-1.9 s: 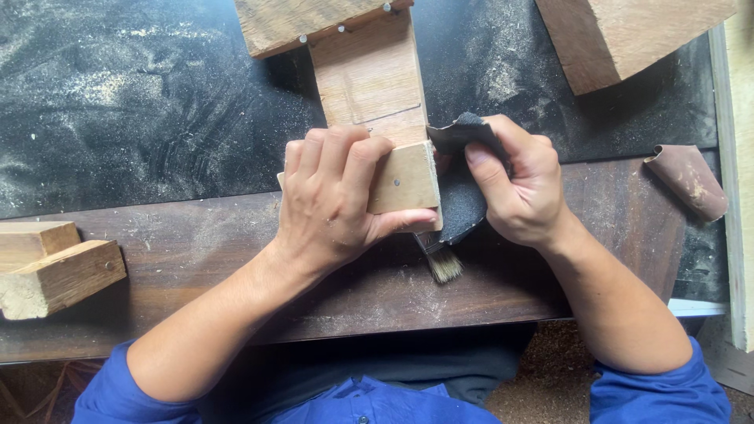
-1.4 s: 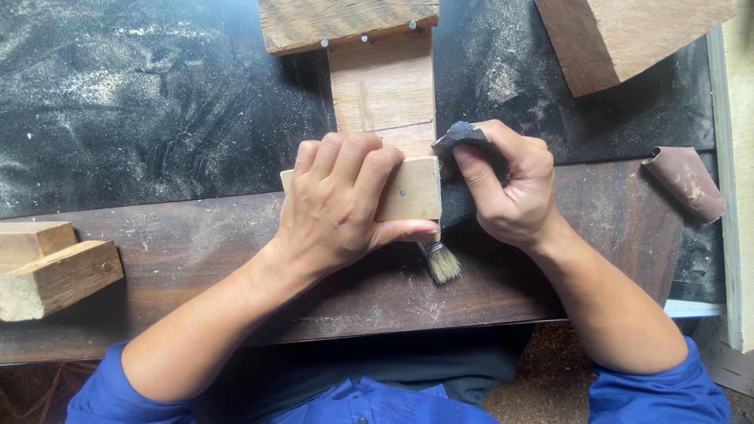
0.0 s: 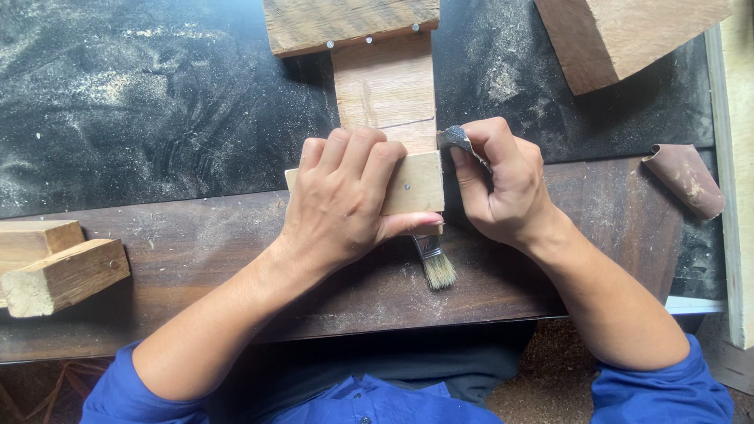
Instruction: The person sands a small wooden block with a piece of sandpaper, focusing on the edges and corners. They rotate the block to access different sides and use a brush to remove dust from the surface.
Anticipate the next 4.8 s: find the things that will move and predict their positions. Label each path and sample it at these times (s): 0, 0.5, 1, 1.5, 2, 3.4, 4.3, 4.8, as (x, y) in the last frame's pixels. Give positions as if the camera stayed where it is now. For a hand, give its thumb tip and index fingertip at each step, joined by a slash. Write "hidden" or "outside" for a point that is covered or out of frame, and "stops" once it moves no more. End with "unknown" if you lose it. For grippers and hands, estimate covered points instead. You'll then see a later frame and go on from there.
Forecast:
nailed wooden board with two cross blocks: (385, 111) (382, 106) (382, 109) (377, 95) (394, 107) (391, 102) (386, 99) (376, 102)
folded dark gray sandpaper with yellow backing: (456, 144) (452, 149) (450, 150) (460, 159) (461, 180) (460, 156) (470, 174) (470, 182)
left hand: (441, 228)/(395, 151) (438, 222)/(389, 151) (439, 223)/(390, 152) (433, 218)/(378, 136) (438, 243)/(391, 151) (441, 227)/(393, 146) (441, 223)/(392, 146) (433, 220)/(385, 146)
right hand: (455, 149)/(461, 141) (456, 157)/(458, 146) (456, 161)/(457, 146) (468, 159)/(466, 152) (456, 217)/(444, 133) (470, 167)/(433, 125) (477, 150)/(430, 128) (477, 150)/(426, 130)

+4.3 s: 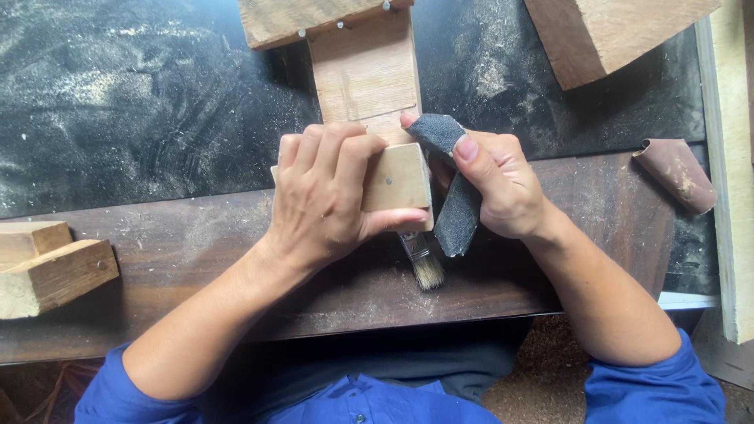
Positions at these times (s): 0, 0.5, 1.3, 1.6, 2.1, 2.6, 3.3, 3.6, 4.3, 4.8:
nailed wooden board with two cross blocks: (368, 100) (358, 104) (356, 94) (356, 100) (369, 105) (375, 110) (383, 114) (384, 115) (389, 120) (390, 120)
folded dark gray sandpaper with yellow backing: (455, 174) (455, 182) (460, 176) (464, 189) (422, 211) (427, 218) (412, 228) (419, 225) (451, 195) (406, 229)
left hand: (427, 224)/(375, 148) (419, 221)/(368, 148) (407, 225)/(356, 137) (405, 218)/(362, 141) (384, 218)/(382, 143) (393, 222)/(386, 150) (393, 224)/(389, 153) (395, 223)/(392, 153) (394, 229)/(395, 158) (388, 231)/(391, 157)
right hand: (460, 150)/(414, 129) (460, 150)/(411, 131) (456, 197)/(479, 155) (450, 202)/(458, 173) (427, 210)/(437, 194) (431, 220)/(442, 207) (422, 230)/(438, 218) (429, 225)/(440, 212) (450, 195)/(469, 184) (410, 232)/(437, 222)

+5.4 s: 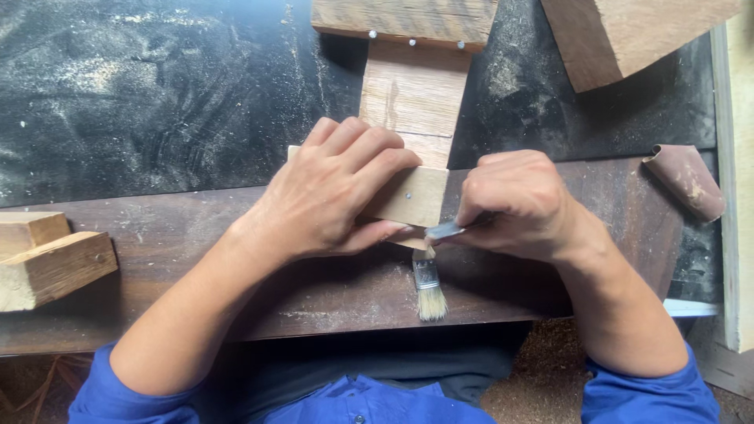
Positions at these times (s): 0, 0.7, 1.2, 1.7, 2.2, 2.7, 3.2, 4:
nailed wooden board with two cross blocks: (409, 118) (408, 118) (410, 122) (398, 113) (394, 111) (397, 109) (401, 111) (415, 124)
folded dark gray sandpaper with yellow backing: (447, 230) (424, 230) (457, 209) (436, 210) (426, 221) (420, 218) (449, 209) (439, 236)
right hand: (437, 241)/(474, 224) (432, 248)/(476, 228) (452, 231)/(464, 206) (419, 225)/(479, 211) (427, 234)/(465, 214) (421, 239)/(470, 218) (455, 230)/(491, 211) (433, 241)/(484, 221)

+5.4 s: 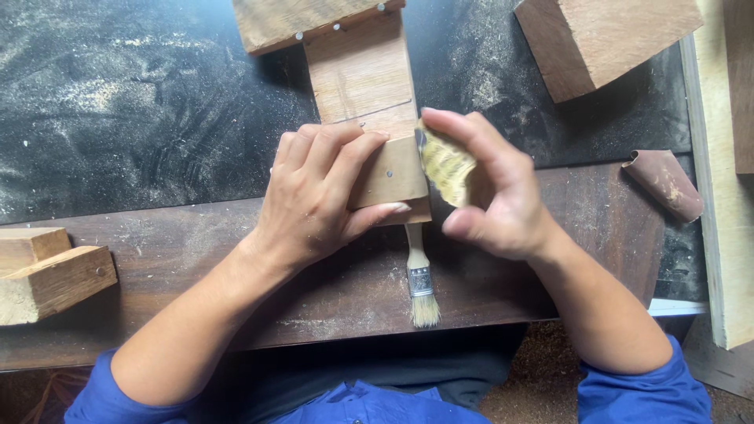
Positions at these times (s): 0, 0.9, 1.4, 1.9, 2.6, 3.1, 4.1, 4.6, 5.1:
nailed wooden board with two cross blocks: (365, 104) (362, 108) (351, 93) (349, 86) (351, 80) (344, 72) (369, 90) (369, 89) (374, 87)
folded dark gray sandpaper with yellow backing: (445, 165) (438, 171) (436, 165) (442, 172) (432, 150) (433, 158) (420, 132) (425, 147) (433, 143)
left hand: (399, 209)/(375, 133) (407, 210)/(381, 140) (403, 205)/(379, 131) (402, 201)/(377, 129) (398, 193)/(376, 120) (395, 188)/(372, 112) (401, 205)/(390, 127) stops
right hand: (453, 231)/(436, 122) (443, 175)/(421, 156) (442, 173)/(415, 151) (453, 187)/(424, 153) (441, 164)/(419, 134) (446, 178)/(417, 141) (438, 163)/(412, 125) (444, 164)/(416, 131) (449, 163)/(429, 141)

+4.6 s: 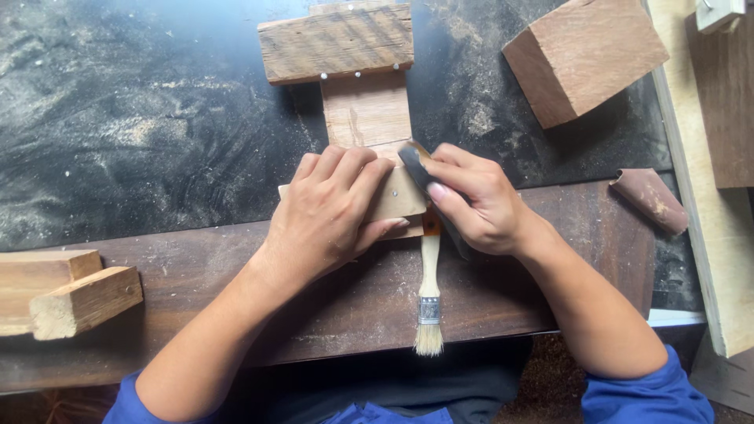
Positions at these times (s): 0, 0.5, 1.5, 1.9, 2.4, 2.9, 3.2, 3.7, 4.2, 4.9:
nailed wooden board with two cross blocks: (368, 125) (372, 123) (375, 120) (369, 122) (356, 115) (348, 112) (327, 121) (305, 132) (304, 134) (291, 184)
folded dark gray sandpaper with yellow backing: (419, 172) (426, 169) (441, 177) (440, 187) (454, 187) (474, 145) (456, 188) (418, 165) (487, 130) (427, 146)
left hand: (401, 223)/(386, 158) (401, 226)/(385, 159) (406, 227)/(388, 160) (407, 223)/(381, 158) (400, 226)/(357, 151) (405, 224)/(373, 162) (398, 222)/(353, 180) (413, 237)/(385, 145) (402, 235)/(384, 145) (417, 253)/(371, 142)
right hand: (437, 186)/(411, 159) (442, 186)/(423, 168) (452, 187)/(428, 169) (451, 195)/(427, 178) (461, 216)/(449, 159) (446, 208)/(457, 162) (426, 203)/(441, 183) (421, 196)/(409, 162) (471, 152)/(488, 129) (436, 166)/(414, 143)

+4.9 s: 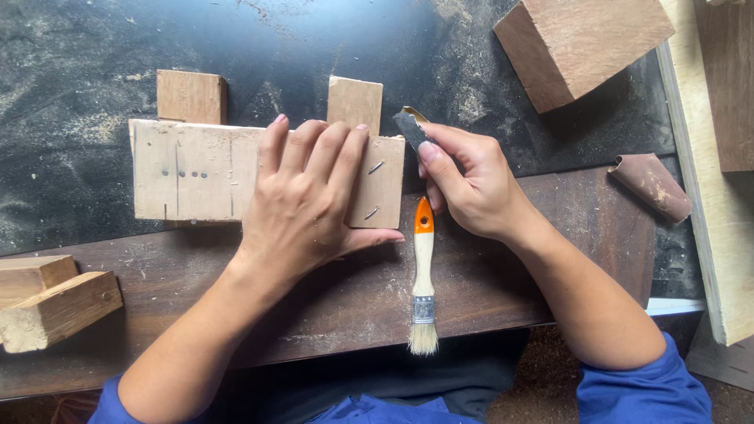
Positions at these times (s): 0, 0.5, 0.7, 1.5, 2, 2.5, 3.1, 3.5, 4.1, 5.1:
nailed wooden board with two cross blocks: (269, 174) (261, 166) (265, 164) (265, 160) (261, 159) (259, 153) (263, 152) (260, 172) stops
folded dark gray sandpaper with yellow backing: (413, 130) (408, 167) (394, 161) (411, 166) (412, 166) (429, 168) (413, 176) (415, 162) (392, 177) (404, 175)
left hand: (406, 243)/(353, 126) (377, 273)/(360, 146) (380, 272)/(360, 148) (379, 270)/(362, 149) (373, 266)/(352, 148) (375, 231)/(369, 170) (384, 250)/(370, 158) (378, 280)/(359, 160) (379, 288)/(362, 151) (384, 280)/(359, 158)
right hand: (423, 151)/(400, 126) (426, 181)/(399, 174) (415, 178)/(388, 169) (436, 178)/(409, 173) (432, 178)/(406, 173) (452, 188)/(431, 173) (431, 195)/(413, 172) (421, 178)/(424, 167) (404, 193)/(397, 181) (416, 252)/(406, 176)

